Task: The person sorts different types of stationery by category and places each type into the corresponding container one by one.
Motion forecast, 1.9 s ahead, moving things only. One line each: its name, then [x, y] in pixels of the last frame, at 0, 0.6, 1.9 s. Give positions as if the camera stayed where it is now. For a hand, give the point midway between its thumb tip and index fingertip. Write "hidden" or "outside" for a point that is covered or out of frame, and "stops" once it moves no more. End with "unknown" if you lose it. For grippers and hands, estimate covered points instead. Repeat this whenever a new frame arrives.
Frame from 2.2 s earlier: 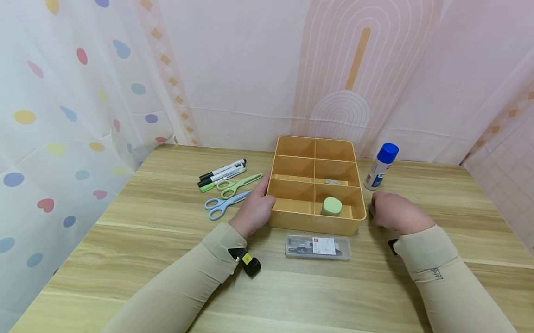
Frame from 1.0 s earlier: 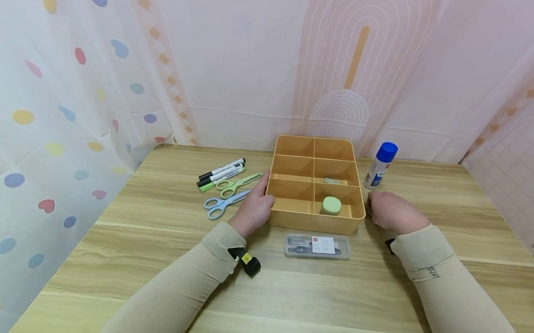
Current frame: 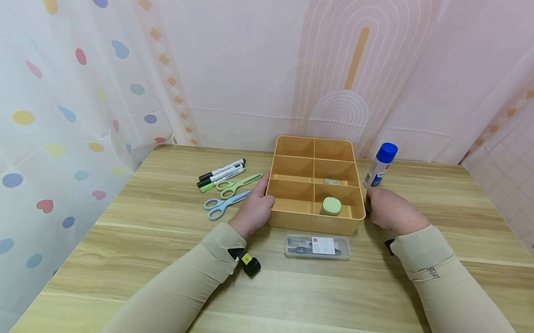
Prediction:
small grey eraser: [368, 205] [367, 201] [368, 185]
right hand: [356, 209] [353, 203] [353, 189]

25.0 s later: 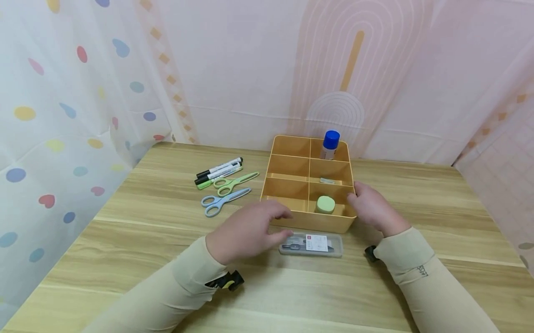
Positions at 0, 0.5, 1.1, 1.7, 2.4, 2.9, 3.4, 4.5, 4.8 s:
clear plastic compass case: [311, 244] [311, 244] [311, 244] [310, 244] [309, 244] [311, 243] [316, 242] [305, 206] [297, 198]
left hand: [279, 224] [284, 241] [283, 243] [281, 241] [280, 241] [281, 240] [285, 238] [274, 209] [267, 202]

